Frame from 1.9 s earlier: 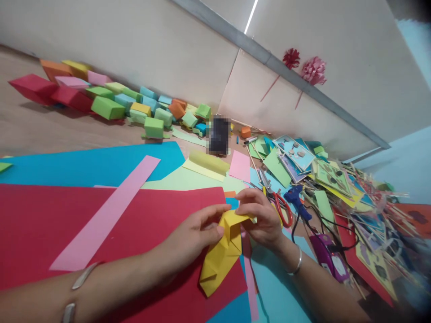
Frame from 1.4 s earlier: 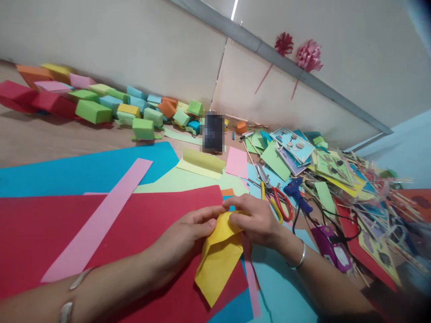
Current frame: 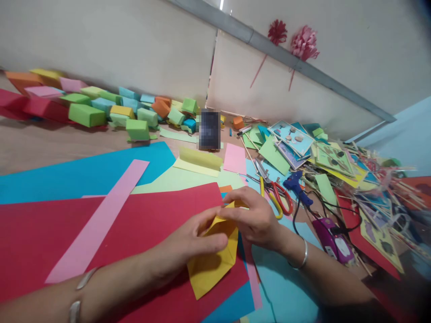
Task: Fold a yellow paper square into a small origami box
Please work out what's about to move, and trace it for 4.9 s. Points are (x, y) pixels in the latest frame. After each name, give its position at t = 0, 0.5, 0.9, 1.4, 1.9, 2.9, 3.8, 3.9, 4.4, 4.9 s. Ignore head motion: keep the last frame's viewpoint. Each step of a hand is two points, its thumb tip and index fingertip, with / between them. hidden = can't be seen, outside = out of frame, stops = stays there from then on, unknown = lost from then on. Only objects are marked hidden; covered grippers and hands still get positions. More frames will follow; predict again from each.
yellow origami paper: (215, 257) (215, 241) (226, 229) (224, 221) (219, 233) (213, 232) (225, 238) (225, 244) (233, 245) (229, 253)
left hand: (233, 231)/(239, 215) (222, 208)/(225, 204) (221, 209)/(210, 203) (225, 211)/(214, 202) (223, 211)/(211, 207) (223, 203)/(216, 206) (222, 208)/(218, 205) (222, 210)/(218, 210) (223, 219)/(220, 222) (226, 216)/(218, 222)
right hand: (232, 211)/(218, 212) (229, 207)/(234, 211) (235, 201)/(239, 203) (232, 203)/(237, 202) (230, 206)/(233, 207) (227, 206)/(230, 209) (221, 216)/(223, 200) (220, 218)/(221, 210) (221, 221)/(221, 220) (222, 223)/(222, 224)

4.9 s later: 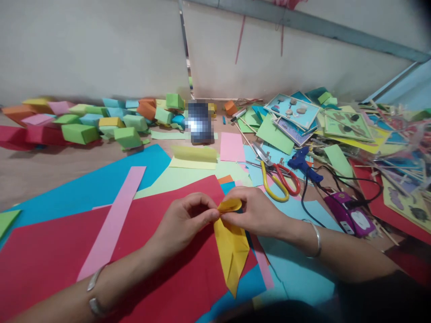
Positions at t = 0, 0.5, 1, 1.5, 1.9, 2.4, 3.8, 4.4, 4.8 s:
yellow origami paper: (231, 242) (232, 237) (230, 247) (221, 236) (222, 238) (230, 228) (225, 248) (225, 249) (232, 243)
left hand: (222, 207)/(216, 214) (223, 209)/(220, 207) (218, 207)/(232, 199) (215, 207)/(233, 199) (216, 203)/(229, 192) (216, 207)/(228, 191) (210, 211)/(211, 216) (206, 213)/(211, 219) (211, 217)/(219, 223)
right hand: (222, 214)/(222, 215) (224, 207)/(215, 209) (228, 204)/(219, 209) (228, 205)/(224, 212) (226, 204)/(217, 199) (232, 200)/(218, 187) (231, 211)/(225, 216) (234, 210)/(230, 218) (236, 206)/(228, 215)

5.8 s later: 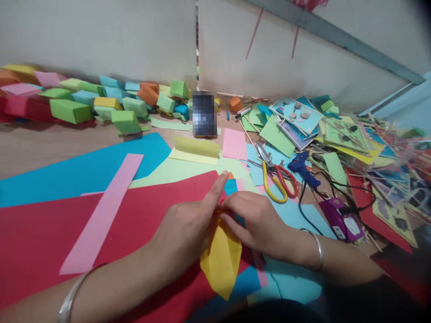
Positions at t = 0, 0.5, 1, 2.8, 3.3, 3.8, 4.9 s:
yellow origami paper: (222, 257) (224, 255) (229, 254) (215, 245) (217, 199) (217, 180) (220, 170)
left hand: (212, 210)/(227, 176) (215, 213)/(226, 184) (228, 193)/(244, 215) (229, 194)/(243, 223) (220, 181)/(232, 188) (241, 224)/(236, 201) (242, 205)/(226, 178)
right hand: (224, 210)/(223, 216) (232, 210)/(232, 222) (228, 210)/(230, 220) (234, 203)/(235, 209) (234, 198)/(232, 195) (221, 191)/(222, 185) (225, 188)/(224, 185)

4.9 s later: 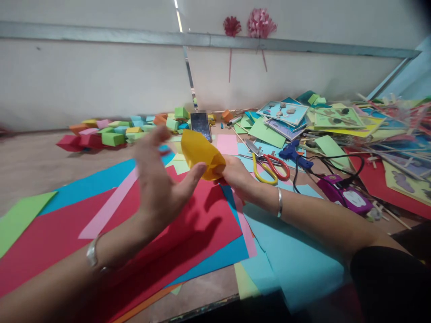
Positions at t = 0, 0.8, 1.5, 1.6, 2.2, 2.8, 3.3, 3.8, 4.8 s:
yellow origami paper: (204, 156) (207, 167) (209, 175) (208, 175) (208, 174) (206, 171) (207, 177) (207, 178) (201, 158)
left hand: (206, 164)/(196, 149) (205, 186)/(208, 188) (208, 187)/(209, 188) (207, 186)/(206, 188) (209, 182)/(201, 187) (210, 184)/(206, 190) (208, 183)/(205, 189) (210, 189)/(207, 194) (207, 173)/(209, 160)
right hand: (211, 172)/(209, 168) (209, 185)/(207, 179) (211, 191)/(207, 186) (208, 193)/(207, 190) (209, 193)/(213, 192) (204, 190)/(204, 189) (207, 184)/(212, 189) (206, 193)/(208, 191) (201, 182)/(203, 179)

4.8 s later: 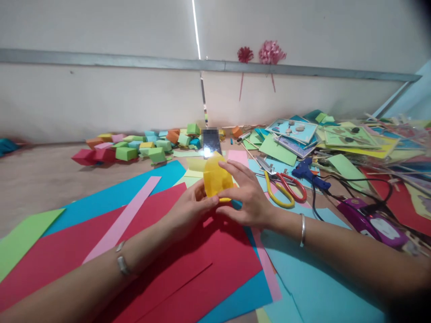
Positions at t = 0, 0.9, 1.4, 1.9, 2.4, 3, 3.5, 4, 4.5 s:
yellow origami paper: (218, 179) (216, 187) (220, 194) (215, 200) (212, 199) (225, 191) (221, 194) (227, 195) (227, 194)
left hand: (225, 195)/(225, 180) (225, 203)/(224, 186) (214, 208)/(223, 189) (208, 201)/(220, 194) (215, 196)/(219, 197) (222, 201)/(215, 188) (220, 195)/(222, 195) (221, 191)/(218, 191) (223, 192)/(229, 192)
right hand: (217, 204)/(219, 200) (235, 191)/(227, 191) (227, 192)/(221, 193) (224, 198)/(218, 193) (218, 204)/(217, 196) (232, 188)/(227, 186) (223, 198)/(220, 193) (229, 190)/(222, 188) (229, 193)/(223, 190)

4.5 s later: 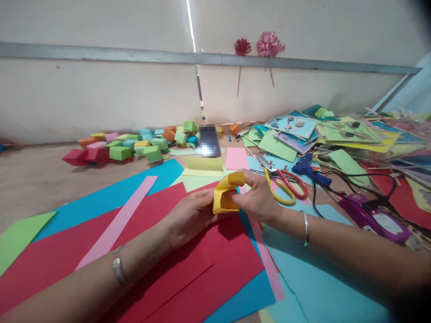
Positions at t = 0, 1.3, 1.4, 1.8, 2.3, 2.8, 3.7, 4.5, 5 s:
yellow origami paper: (227, 193) (231, 200) (231, 201) (229, 193) (222, 214) (221, 220) (222, 222) (222, 204) (216, 197)
left hand: (222, 191)/(229, 191) (227, 196)/(243, 199) (228, 197)/(244, 201) (223, 191)/(234, 189) (216, 207)/(218, 207) (214, 214)/(222, 212) (222, 209)/(222, 215) (224, 207)/(223, 192) (215, 197)/(220, 187)
right hand: (228, 192)/(222, 189) (230, 197)/(225, 198) (230, 196)/(227, 198) (231, 187)/(226, 186) (223, 207)/(228, 207) (231, 210)/(230, 210) (225, 224)/(231, 218) (227, 200)/(227, 203) (221, 199)/(225, 201)

